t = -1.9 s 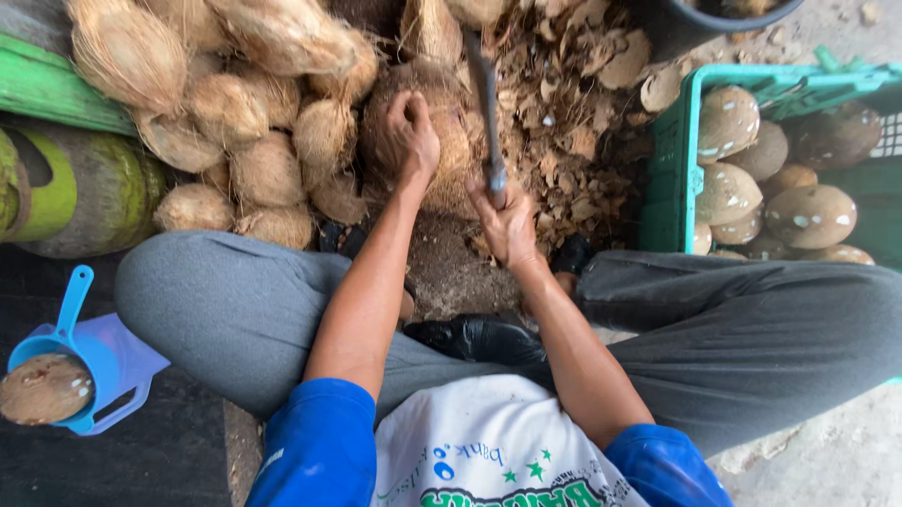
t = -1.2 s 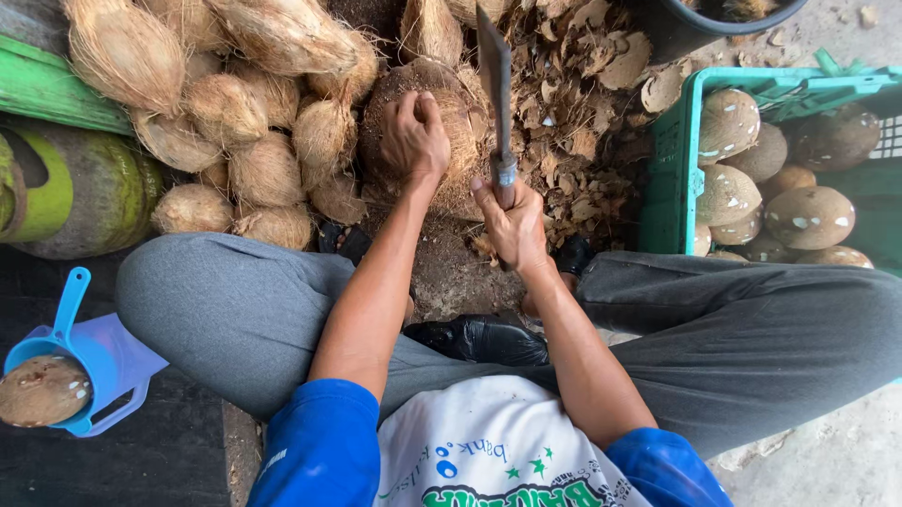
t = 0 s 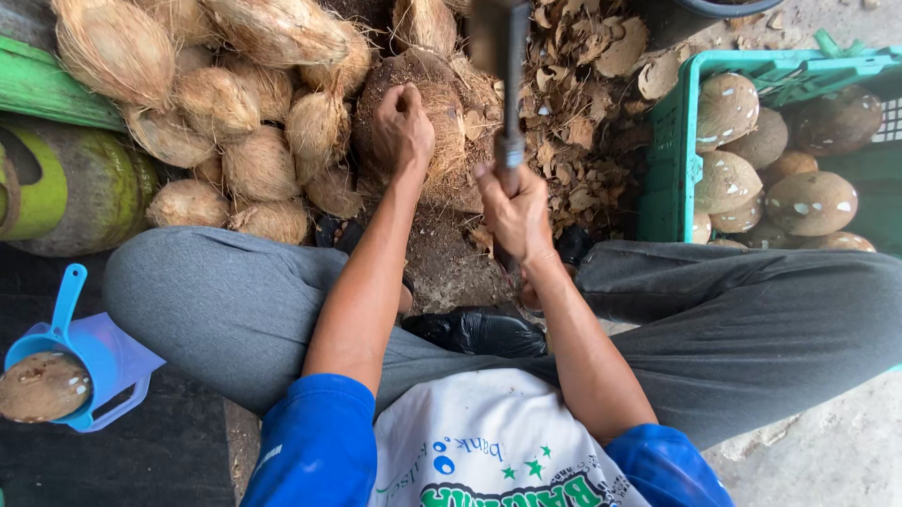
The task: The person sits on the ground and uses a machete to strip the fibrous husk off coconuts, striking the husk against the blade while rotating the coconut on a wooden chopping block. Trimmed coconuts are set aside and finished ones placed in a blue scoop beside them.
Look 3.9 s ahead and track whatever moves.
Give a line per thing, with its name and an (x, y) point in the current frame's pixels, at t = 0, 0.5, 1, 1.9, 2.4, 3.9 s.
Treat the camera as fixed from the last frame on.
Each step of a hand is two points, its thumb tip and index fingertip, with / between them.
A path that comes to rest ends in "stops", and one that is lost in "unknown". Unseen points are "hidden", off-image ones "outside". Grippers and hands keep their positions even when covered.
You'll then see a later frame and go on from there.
machete with wooden handle: (510, 141) (515, 145) (494, 165) (517, 144) (494, 156) (519, 144)
left hand: (405, 84)/(414, 98) (408, 86)/(416, 101) (413, 88)/(416, 100) (388, 76)/(405, 99) (394, 72)/(408, 99) (407, 77)/(412, 108)

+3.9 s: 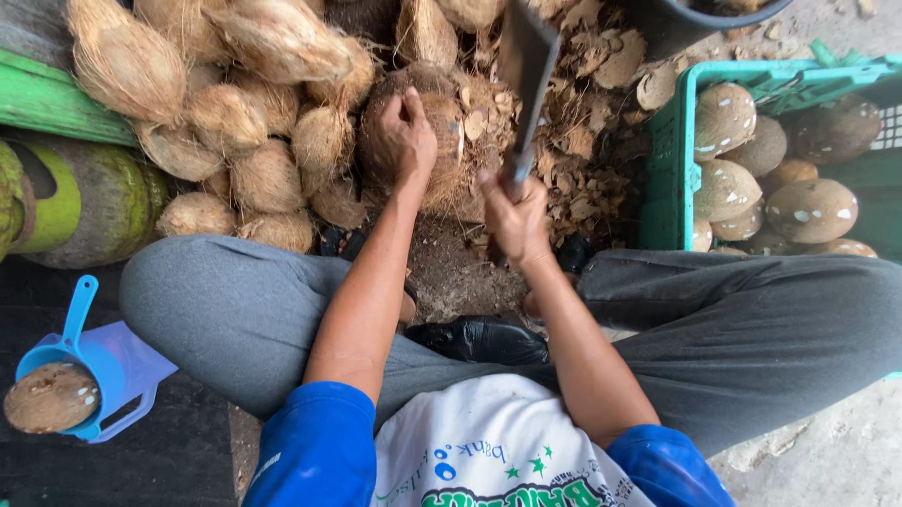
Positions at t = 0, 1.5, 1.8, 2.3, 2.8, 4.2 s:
machete with wooden handle: (520, 155) (495, 166) (478, 172) (479, 174) (506, 151) (473, 172)
left hand: (410, 91)/(415, 120) (410, 105)/(415, 120) (417, 106)/(420, 117) (431, 112)/(410, 110) (432, 121)/(407, 99) (404, 98)/(412, 119)
right hand: (477, 178)/(491, 207) (470, 195)/(480, 216) (464, 196)/(474, 212) (469, 202)/(479, 211) (485, 184)/(497, 192) (460, 189)/(482, 214)

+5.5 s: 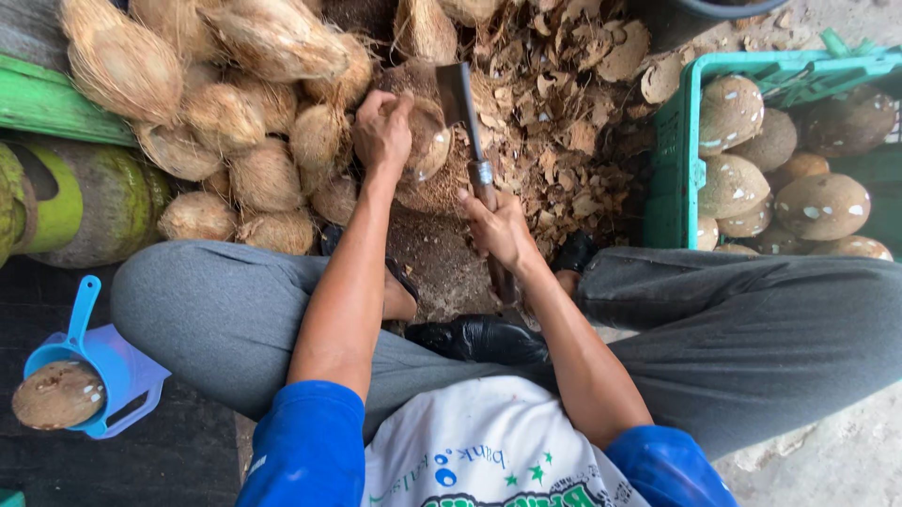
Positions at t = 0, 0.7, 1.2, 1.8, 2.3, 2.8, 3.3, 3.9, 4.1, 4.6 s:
machete with wooden handle: (481, 169) (475, 177) (476, 186) (526, 139) (541, 138) (493, 165) (490, 174) (517, 162) (524, 147) (508, 152)
partly shelled brown coconut: (413, 138) (418, 145) (419, 145) (426, 139) stops
left hand: (408, 92)/(401, 110) (406, 96)/(399, 116) (414, 101)/(400, 118) (422, 102)/(413, 112) (414, 95)/(413, 112) (415, 98)/(413, 116) (415, 98)/(412, 117) (422, 100)/(415, 114) (415, 98)/(410, 115) (430, 122)/(405, 110)
right hand: (466, 191)/(480, 216) (461, 190)/(473, 212) (455, 208)/(462, 223) (497, 175)/(503, 179) (496, 170)/(503, 199) (478, 184)/(483, 197) (473, 188)/(480, 209) (488, 172)/(501, 199) (494, 169)/(506, 197) (485, 184)/(489, 191)

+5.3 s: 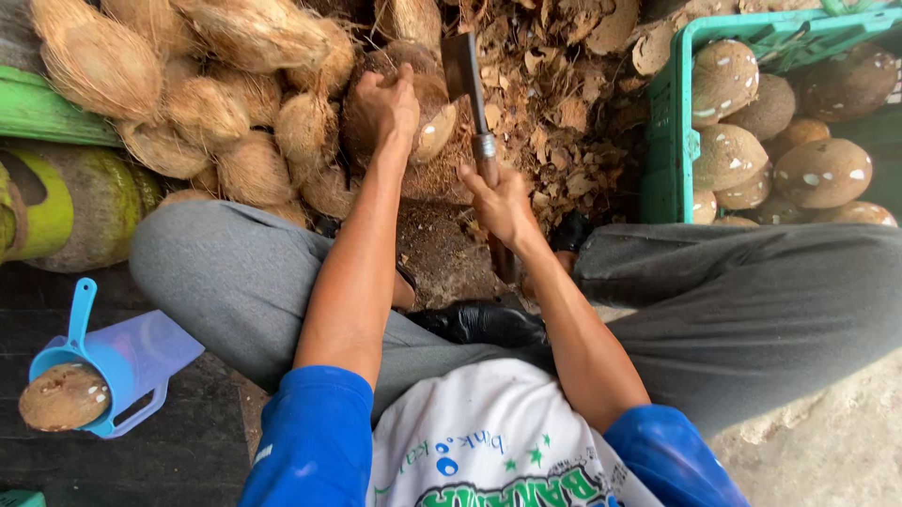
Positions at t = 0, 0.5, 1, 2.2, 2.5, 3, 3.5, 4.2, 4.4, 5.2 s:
machete with wooden handle: (483, 144) (493, 138) (502, 133) (470, 158) (474, 154) (496, 133) (521, 141) (508, 142) (468, 164) (483, 154)
partly shelled brown coconut: (420, 121) (415, 124) (414, 125) (405, 133) (423, 135) (405, 131) (413, 131) stops
left hand: (405, 66)/(394, 88) (401, 73)/(388, 92) (399, 76)/(390, 99) (409, 90)/(369, 98) (428, 123)/(385, 74) (383, 82)/(387, 111) (388, 87)/(390, 112) (388, 94)/(392, 119) (388, 90)/(395, 114) (394, 95)/(391, 117)
right hand: (468, 161)/(471, 182) (466, 159)/(479, 188) (462, 160)/(470, 184) (450, 184)/(460, 200) (453, 181)/(467, 195) (465, 168)/(480, 194) (472, 169)/(479, 195) (466, 177)/(478, 204) (453, 185)/(472, 210) (464, 180)/(477, 198)

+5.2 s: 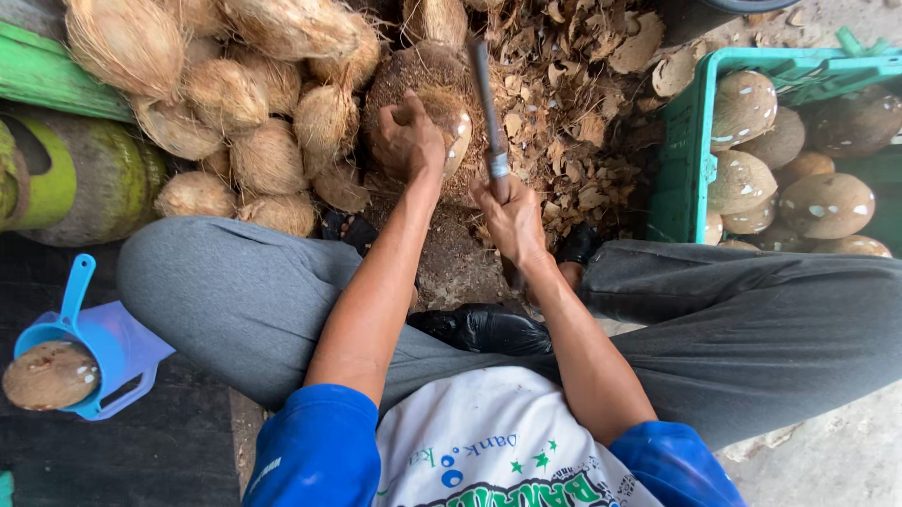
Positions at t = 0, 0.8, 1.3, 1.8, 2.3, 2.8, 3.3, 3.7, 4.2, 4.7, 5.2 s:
machete with wooden handle: (498, 159) (506, 168) (494, 159) (485, 161) (478, 173) (495, 162) (476, 180) (487, 152) (460, 179) (478, 169) (531, 134)
partly shelled brown coconut: (433, 132) (429, 135) (427, 135) (428, 133) (426, 138) (425, 133) (422, 134) (417, 132) (412, 140) (414, 139) (423, 132)
left hand: (411, 93)/(405, 115) (415, 91)/(407, 106) (409, 88)/(404, 108) (412, 96)/(404, 113) (414, 98)/(409, 122) (413, 91)/(401, 108) (411, 90)/(403, 114) (403, 84)/(390, 114) (396, 87)/(384, 121) (407, 102)/(394, 110) (424, 88)/(391, 93)
right hand: (476, 183)/(488, 203) (483, 187)/(485, 204) (466, 190)/(480, 213) (470, 186)/(485, 209) (468, 196)/(473, 209) (483, 197)/(491, 207) (458, 205)/(466, 218) (469, 181)/(476, 193) (460, 198)/(463, 211) (462, 190)/(476, 202) (500, 163)/(507, 173)

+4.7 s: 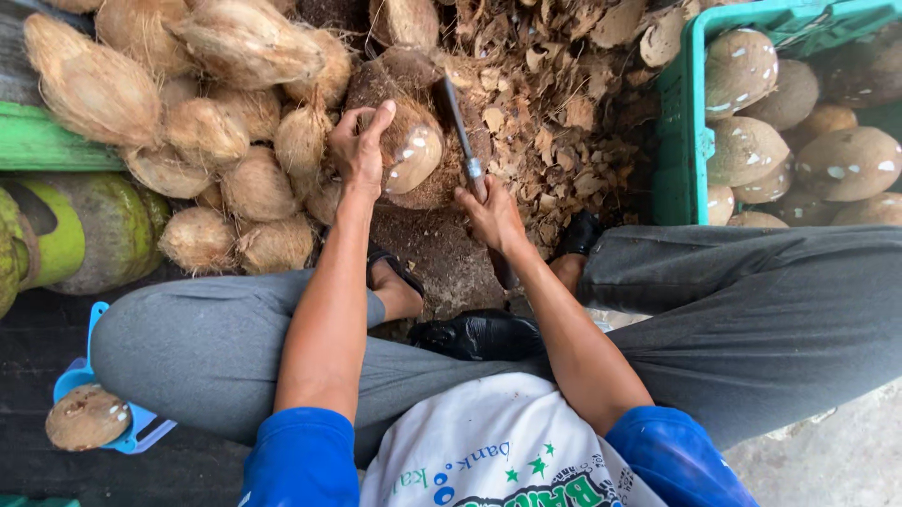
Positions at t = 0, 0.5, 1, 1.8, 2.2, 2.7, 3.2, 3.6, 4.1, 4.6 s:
machete with wooden handle: (472, 166) (515, 128) (477, 161) (528, 124) (506, 136) (498, 138) (476, 164) (476, 160) (469, 161) (491, 141)
partly shelled brown coconut: (403, 145) (411, 137) (404, 135) (405, 133) (410, 128) (411, 126) (408, 131) (407, 131) (400, 128) (400, 132)
left hand: (390, 109)/(380, 118) (404, 93)/(375, 101) (408, 91)/(370, 103) (384, 94)/(384, 112) (389, 89)/(376, 95) (394, 90)/(377, 97) (393, 91)/(382, 102) (392, 87)/(387, 105) (390, 79)/(386, 90) (390, 85)/(380, 89)
right hand: (458, 190)/(474, 200) (487, 162)/(496, 171) (461, 186)/(475, 203) (488, 163)/(496, 190) (472, 167)/(485, 197) (468, 169)/(480, 193) (461, 178)/(476, 202) (459, 172)/(473, 197) (450, 177)/(470, 203) (462, 166)/(477, 193)

